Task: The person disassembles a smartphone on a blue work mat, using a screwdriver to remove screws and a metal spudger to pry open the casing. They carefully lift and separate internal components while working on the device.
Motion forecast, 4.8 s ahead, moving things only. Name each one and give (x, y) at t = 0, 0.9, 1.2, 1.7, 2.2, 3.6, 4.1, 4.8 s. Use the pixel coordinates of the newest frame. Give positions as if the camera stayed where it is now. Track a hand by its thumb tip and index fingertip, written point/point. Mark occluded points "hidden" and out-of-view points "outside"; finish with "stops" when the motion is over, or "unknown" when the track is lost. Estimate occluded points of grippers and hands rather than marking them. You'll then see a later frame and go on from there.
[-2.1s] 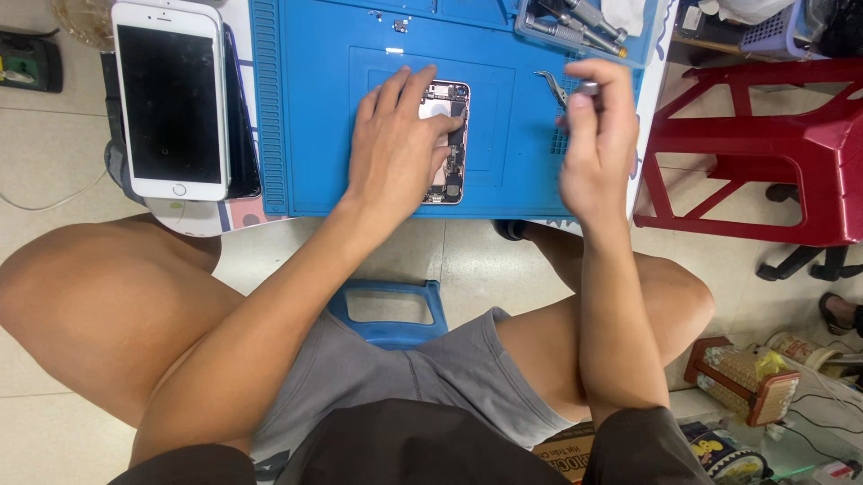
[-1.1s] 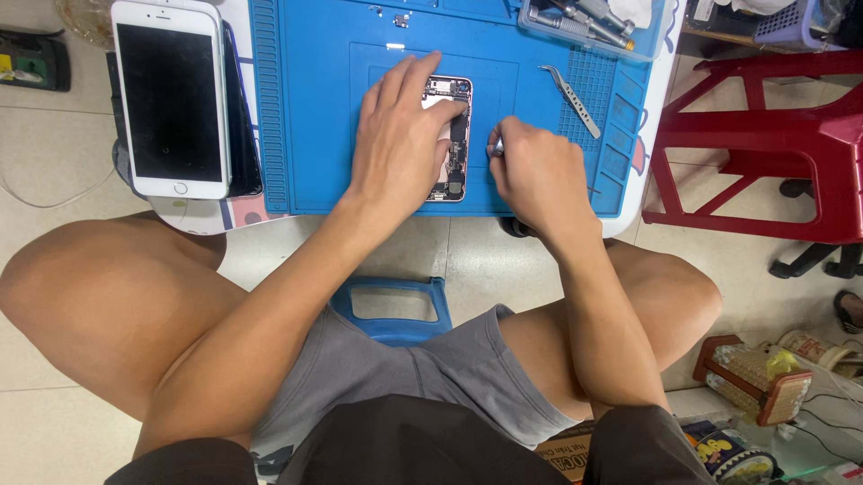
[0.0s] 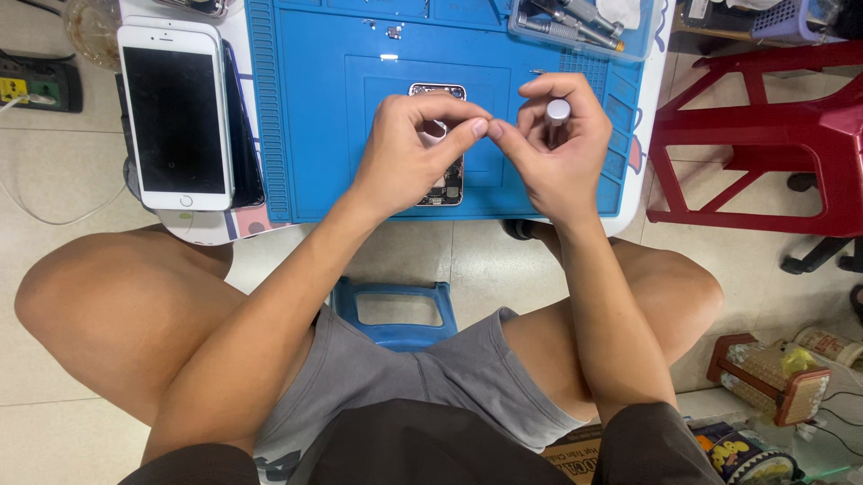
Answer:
silver precision screwdriver: (556, 119) (601, 97) (618, 116) (588, 120) (580, 119) (502, 155) (496, 162) (490, 167)
left hand: (486, 121)/(495, 122) (498, 139)/(500, 125) (496, 136)/(497, 121) (500, 136)/(502, 119) (503, 136)/(504, 118) (443, 153)/(443, 153) stops
right hand: (488, 118)/(524, 96) (603, 81)/(567, 97) (584, 110)/(588, 100) (561, 114)/(551, 115) (557, 114)/(548, 112) (469, 160)/(468, 161) (463, 169)/(463, 163) (460, 173)/(457, 170)

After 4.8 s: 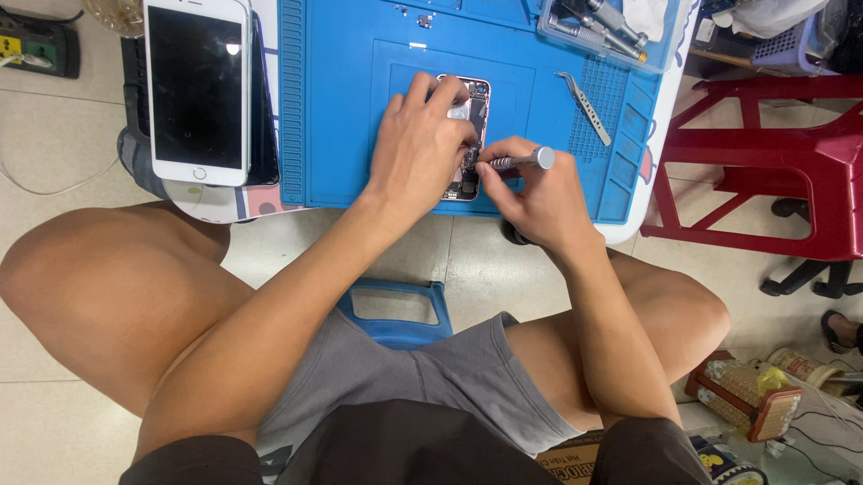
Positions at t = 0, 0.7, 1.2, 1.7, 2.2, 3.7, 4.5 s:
left hand: (464, 147)/(465, 143) (541, 146)/(565, 99) (546, 156)/(553, 153) (542, 156)/(548, 148) (542, 159)/(550, 152) (538, 161)/(545, 152) (525, 162)/(542, 149)
right hand: (483, 166)/(480, 163) (492, 159)/(497, 162) (515, 173)/(496, 151) (503, 167)/(495, 156) (503, 174)/(498, 153) (502, 159)/(509, 158) (499, 163)/(500, 158)

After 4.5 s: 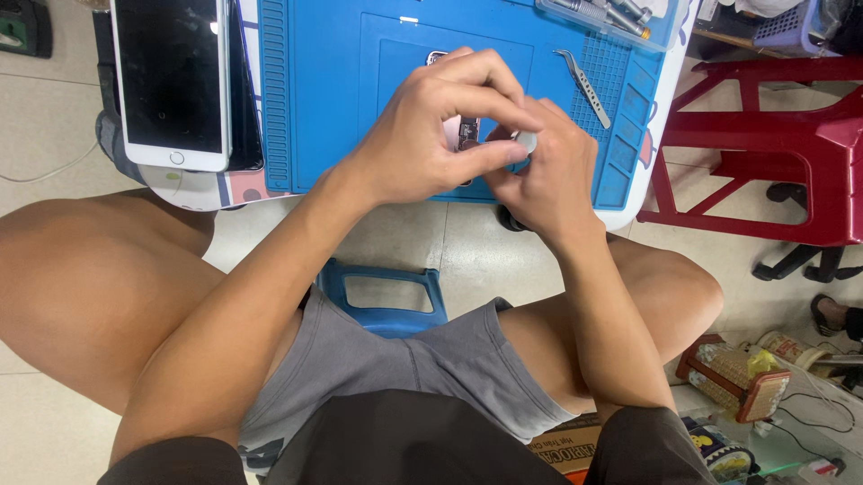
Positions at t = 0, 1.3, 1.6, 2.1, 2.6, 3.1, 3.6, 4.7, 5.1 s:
silver precision screwdriver: (516, 139) (590, 117) (563, 83) (590, 68) outside outside outside outside outside
left hand: (524, 145)/(542, 131) (448, 144)/(447, 145) (451, 141)/(445, 146) (447, 77)/(450, 63) (450, 76)/(446, 60) (445, 70)/(447, 72) (445, 99)/(447, 74) (427, 110)/(434, 80) (427, 129)/(433, 85)
right hand: (495, 147)/(497, 142) (551, 83)/(569, 106) (584, 65)/(588, 86) (611, 52)/(605, 48) outside outside outside (556, 44)/(551, 40) (459, 103)/(454, 77)

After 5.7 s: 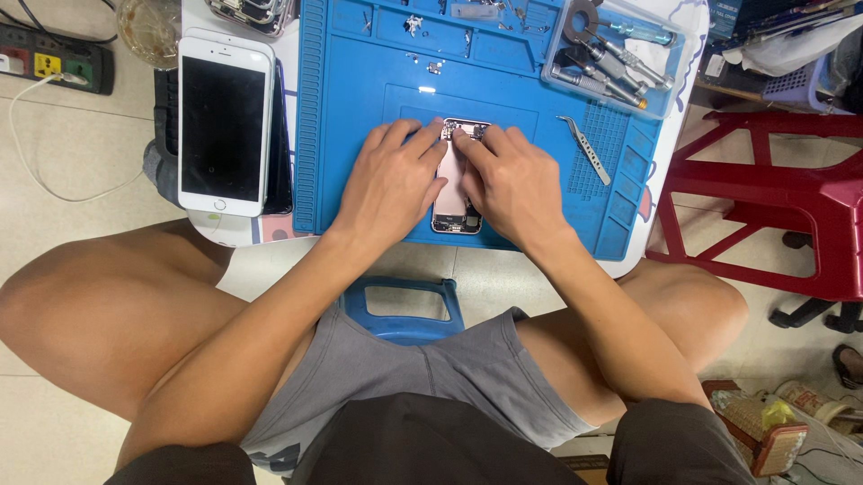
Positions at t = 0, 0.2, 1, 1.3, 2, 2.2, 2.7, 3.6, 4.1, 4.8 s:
curved metal tweezers: (587, 150) (587, 150) (587, 150) (587, 150) (587, 150) (587, 150) (587, 150) (510, 214) (497, 230) (493, 231)
left hand: (441, 180)/(444, 147) (444, 177)/(445, 146) (441, 167)/(448, 130) (452, 163)/(441, 138) (442, 158)/(441, 139) (442, 157)/(444, 137) (451, 160)/(452, 133) (446, 209)/(455, 189) (461, 198)/(459, 196) (455, 195)/(449, 197)
right hand: (469, 159)/(459, 142) (464, 159)/(457, 145) (479, 158)/(469, 141) (496, 201)/(495, 205) (473, 203)/(481, 215) (482, 207)/(485, 215) (594, 140)/(613, 120) (505, 216)/(500, 206) (489, 224)/(487, 217) (486, 228)/(484, 221)

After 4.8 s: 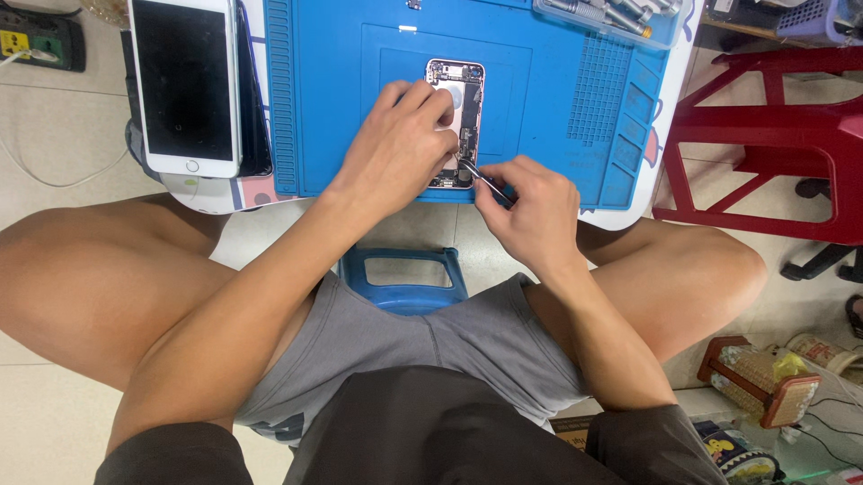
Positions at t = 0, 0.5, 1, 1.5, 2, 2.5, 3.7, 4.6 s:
curved metal tweezers: (488, 182) (493, 182) (497, 180) (492, 171) (494, 173) (499, 173) (500, 143) (506, 136)
left hand: (447, 148)/(441, 150) (442, 147)/(435, 151) (445, 198)/(451, 173) (450, 214)/(457, 171) (451, 212)/(459, 169) (447, 212)/(456, 165) (448, 219)/(457, 161) (446, 197)/(455, 159)
right hand: (481, 181)/(479, 174) (481, 178)/(480, 177) (489, 179)/(486, 172) (493, 174)/(488, 166) (493, 172)/(489, 164) (490, 173)/(487, 165) (476, 154)/(479, 150) (501, 141)/(501, 130)

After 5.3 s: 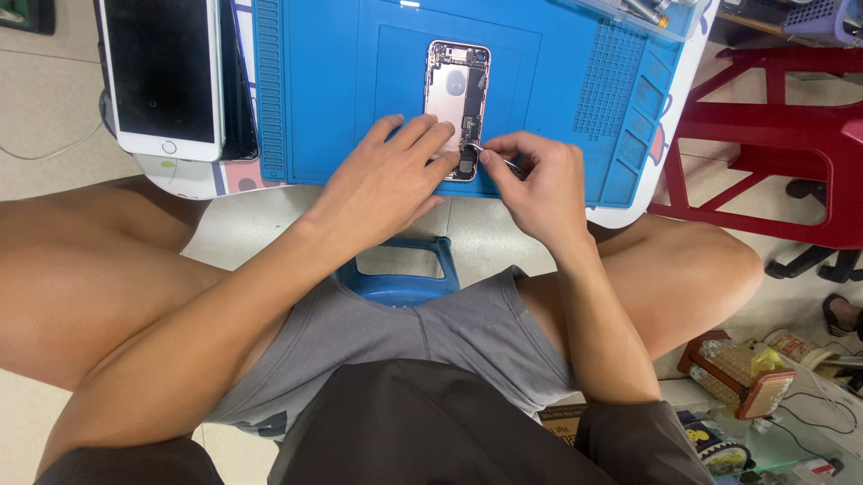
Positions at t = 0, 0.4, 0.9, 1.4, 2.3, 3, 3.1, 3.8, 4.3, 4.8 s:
left hand: (445, 195)/(453, 157) (444, 196)/(457, 154) (444, 196)/(456, 153) (446, 196)/(458, 153) (449, 196)/(452, 146) (449, 195)/(451, 147) (451, 195)/(453, 147) (447, 194)/(450, 149) (445, 186)/(446, 154) (452, 142)/(475, 129)

